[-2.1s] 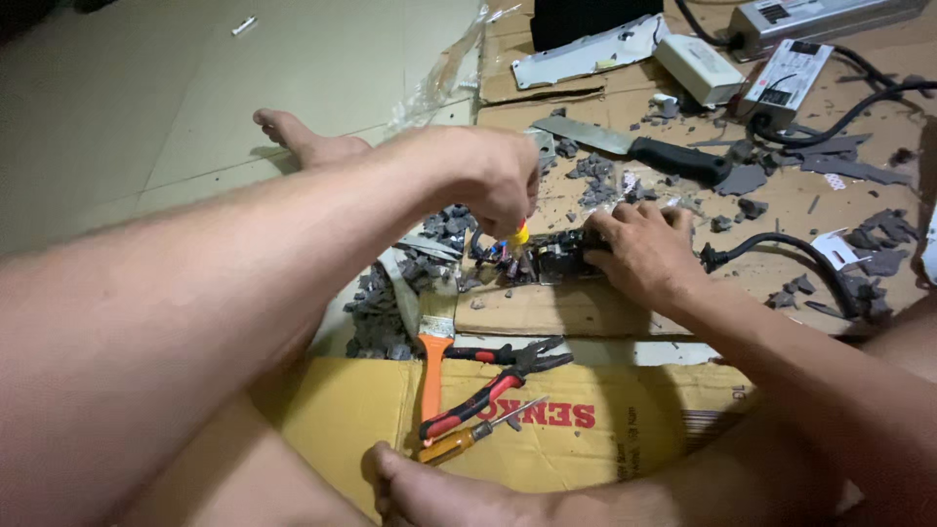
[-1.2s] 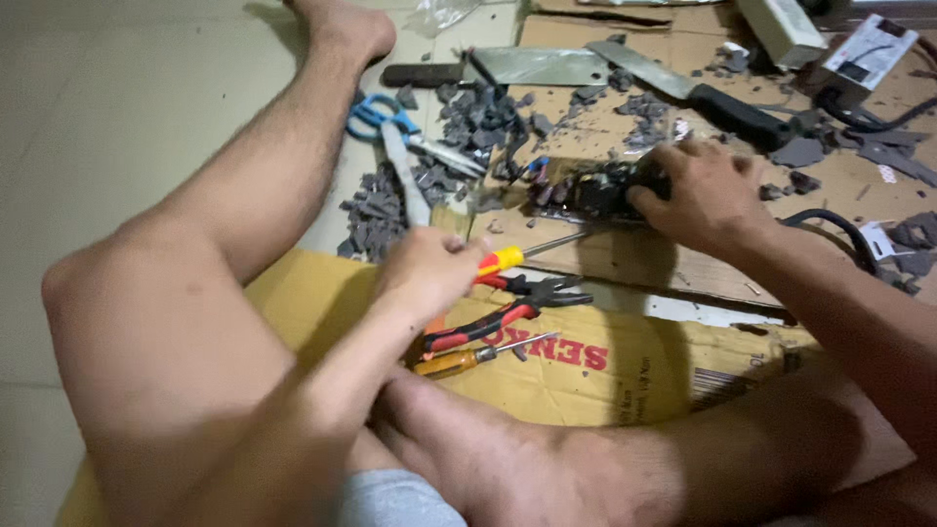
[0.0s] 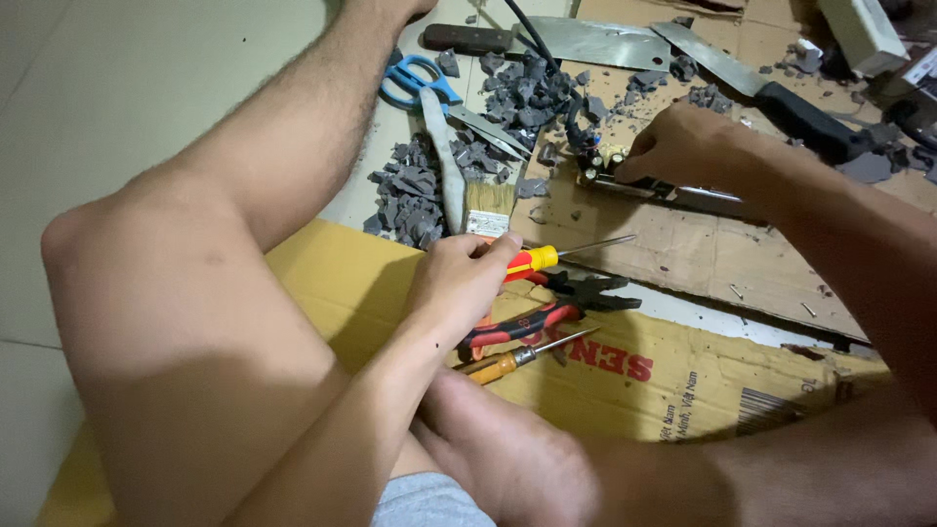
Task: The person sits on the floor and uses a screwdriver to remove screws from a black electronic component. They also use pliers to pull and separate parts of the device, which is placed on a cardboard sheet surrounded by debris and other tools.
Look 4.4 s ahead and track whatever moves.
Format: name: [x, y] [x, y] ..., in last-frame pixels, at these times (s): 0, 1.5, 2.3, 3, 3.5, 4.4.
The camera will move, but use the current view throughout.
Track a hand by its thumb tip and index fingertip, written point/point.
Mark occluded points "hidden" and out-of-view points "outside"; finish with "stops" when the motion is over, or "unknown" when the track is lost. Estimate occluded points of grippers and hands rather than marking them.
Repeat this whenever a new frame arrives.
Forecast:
yellow and red screwdriver: [537, 259] [659, 127] [664, 129] [668, 131] [672, 130] [681, 130]
black electronic component with cables: [676, 176] [675, 203] [664, 205] [671, 207] [684, 204] [674, 203]
left hand: [515, 235]/[500, 283] [703, 106]/[641, 118] [621, 165]/[612, 156] [652, 141]/[646, 125] [711, 127]/[664, 37] [689, 117]/[642, 123]
right hand: [618, 173]/[637, 174] [630, 228]/[665, 171] [638, 196]/[638, 181] [638, 223]/[654, 182] [660, 196]/[665, 181] [649, 201]/[660, 171]

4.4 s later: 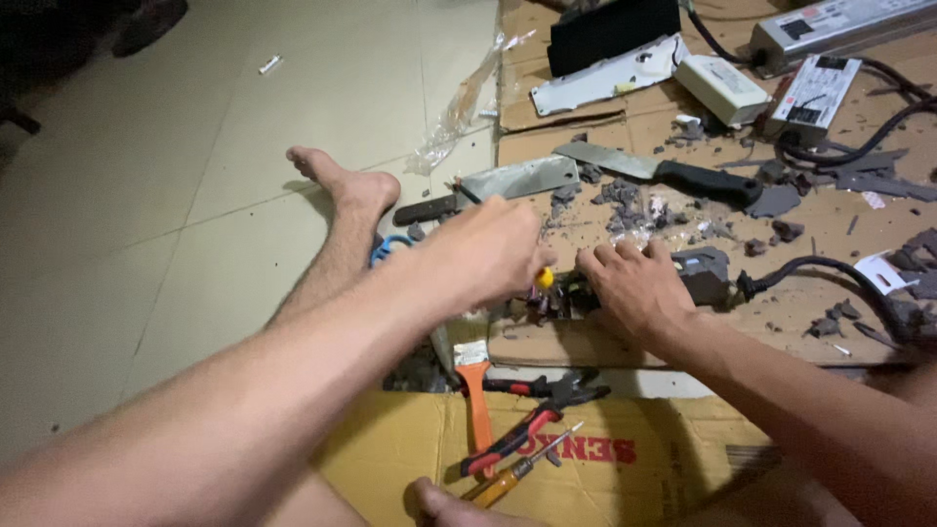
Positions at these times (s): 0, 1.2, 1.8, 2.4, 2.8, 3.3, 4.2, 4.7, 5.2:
yellow and red screwdriver: [543, 277] hidden hidden [551, 280] [558, 267] [567, 252] [572, 256] [555, 243] [576, 249]
left hand: [539, 271]/[520, 277] [561, 238]/[564, 238] [589, 214]/[542, 247] [558, 225]/[524, 236] [588, 248]/[576, 230] [575, 257]/[556, 245] [603, 237]/[603, 245] [566, 246]/[548, 215] [594, 251]/[580, 222]
right hand: [595, 293]/[591, 268] [601, 308]/[596, 272] [602, 318]/[599, 272] [597, 319]/[596, 271] [604, 300]/[607, 284] [603, 285]/[583, 267] [601, 289]/[587, 273] [601, 286]/[583, 276] [605, 290]/[594, 276]

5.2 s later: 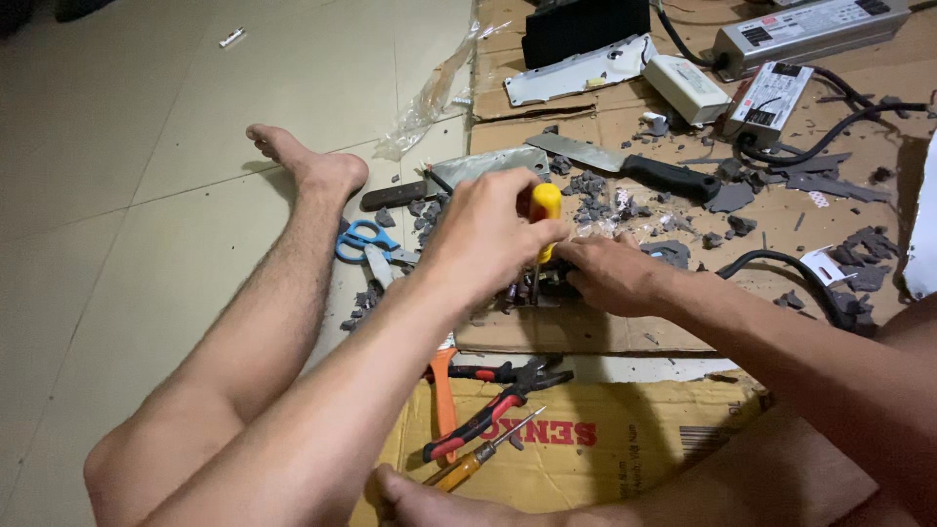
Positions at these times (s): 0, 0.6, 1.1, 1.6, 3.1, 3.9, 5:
yellow and red screwdriver: [545, 231] [527, 226] [524, 227] [530, 228] [540, 325] [544, 327] [503, 249]
left hand: [562, 233]/[549, 205] [550, 270]/[547, 245] [553, 230]/[534, 241] [556, 229]/[527, 221] [521, 311]/[522, 312] [525, 310]/[526, 311] [502, 235]/[482, 219]
right hand: [572, 278]/[561, 265] [572, 276]/[558, 261] [568, 276]/[567, 269] [570, 278]/[563, 264] [560, 256]/[561, 250] [558, 264]/[565, 255] [569, 278]/[565, 251]

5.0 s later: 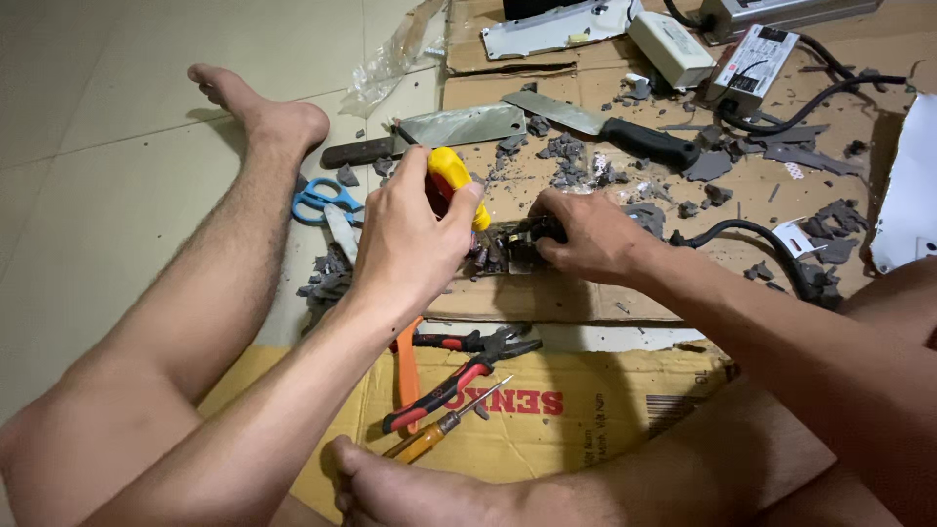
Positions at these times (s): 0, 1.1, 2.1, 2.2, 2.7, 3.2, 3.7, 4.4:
yellow and red screwdriver: [473, 206] [470, 210] [473, 215] [472, 214] [470, 216] [471, 214] [481, 206] [507, 186]
left hand: [472, 189]/[450, 173] [463, 193]/[446, 175] [468, 197]/[457, 179] [471, 196]/[451, 178] [468, 195]/[450, 177] [464, 193]/[451, 175] [502, 204]/[479, 162] [498, 188]/[505, 148]
right hand: [543, 245]/[540, 217] [542, 241]/[537, 213] [539, 241]/[536, 213] [540, 243]/[538, 214] [543, 244]/[540, 215] [542, 245]/[537, 216] [539, 246]/[535, 216] [500, 234]/[504, 199]

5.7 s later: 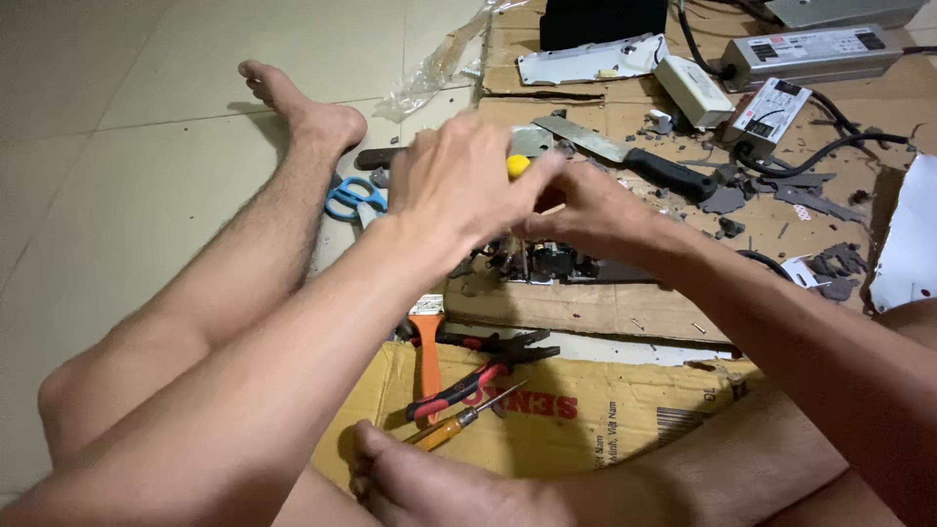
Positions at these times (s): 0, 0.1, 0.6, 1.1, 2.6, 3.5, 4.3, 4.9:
yellow and red screwdriver: [520, 183] [528, 186] [520, 182] [526, 176] [517, 198] [524, 185] [513, 197] [485, 216]
black electronic component with cables: [593, 262] [593, 262] [593, 262] [593, 262] [593, 262] [593, 262] [593, 262] [575, 251]
left hand: [552, 161]/[501, 190] [540, 195]/[550, 166] [534, 183]/[537, 139] [543, 177]/[536, 144] [541, 198]/[510, 195] [528, 185]/[535, 143] [528, 181]/[499, 189] [480, 175]/[454, 183]
right hand: [514, 228]/[515, 205] [516, 219]/[516, 205] [512, 235]/[523, 216] [519, 237]/[525, 218] [514, 241]/[517, 214] [519, 225]/[508, 168] [509, 228]/[512, 209] [575, 266]/[570, 211]

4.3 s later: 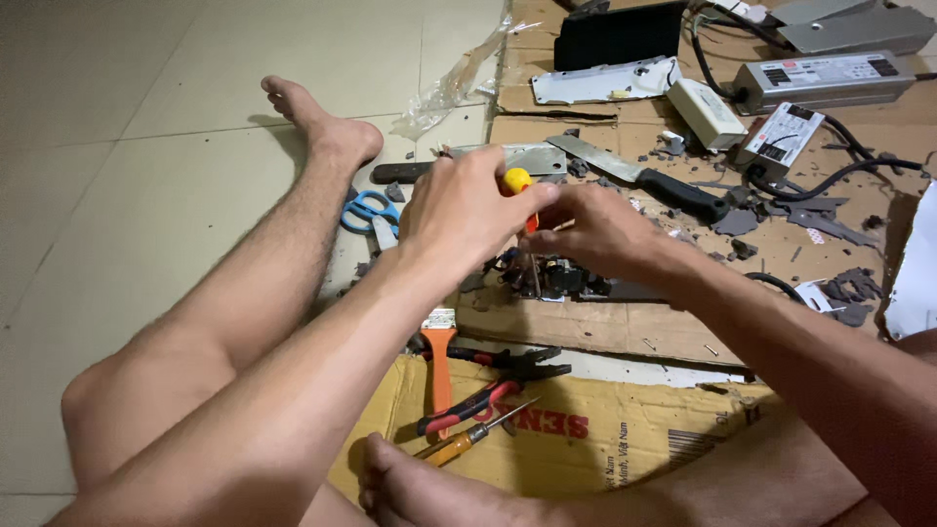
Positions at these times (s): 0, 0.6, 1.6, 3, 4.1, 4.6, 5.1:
yellow and red screwdriver: [527, 217] [500, 236] [506, 279] [531, 343] stops
black electronic component with cables: [600, 281] [586, 270] [600, 256] [588, 263] [617, 263] [599, 277] [583, 281]
left hand: [544, 203]/[514, 210] [497, 197]/[471, 204] [492, 243]/[476, 256] [524, 306]/[512, 302] [545, 279]/[539, 255] [522, 305]/[524, 287] [512, 311]/[517, 301]
right hand: [522, 248]/[525, 229] [585, 284]/[581, 230] [873, 267]/[819, 268] [593, 292]/[591, 248] [790, 268]/[838, 314] [583, 323]/[583, 252] [575, 314]/[588, 255]

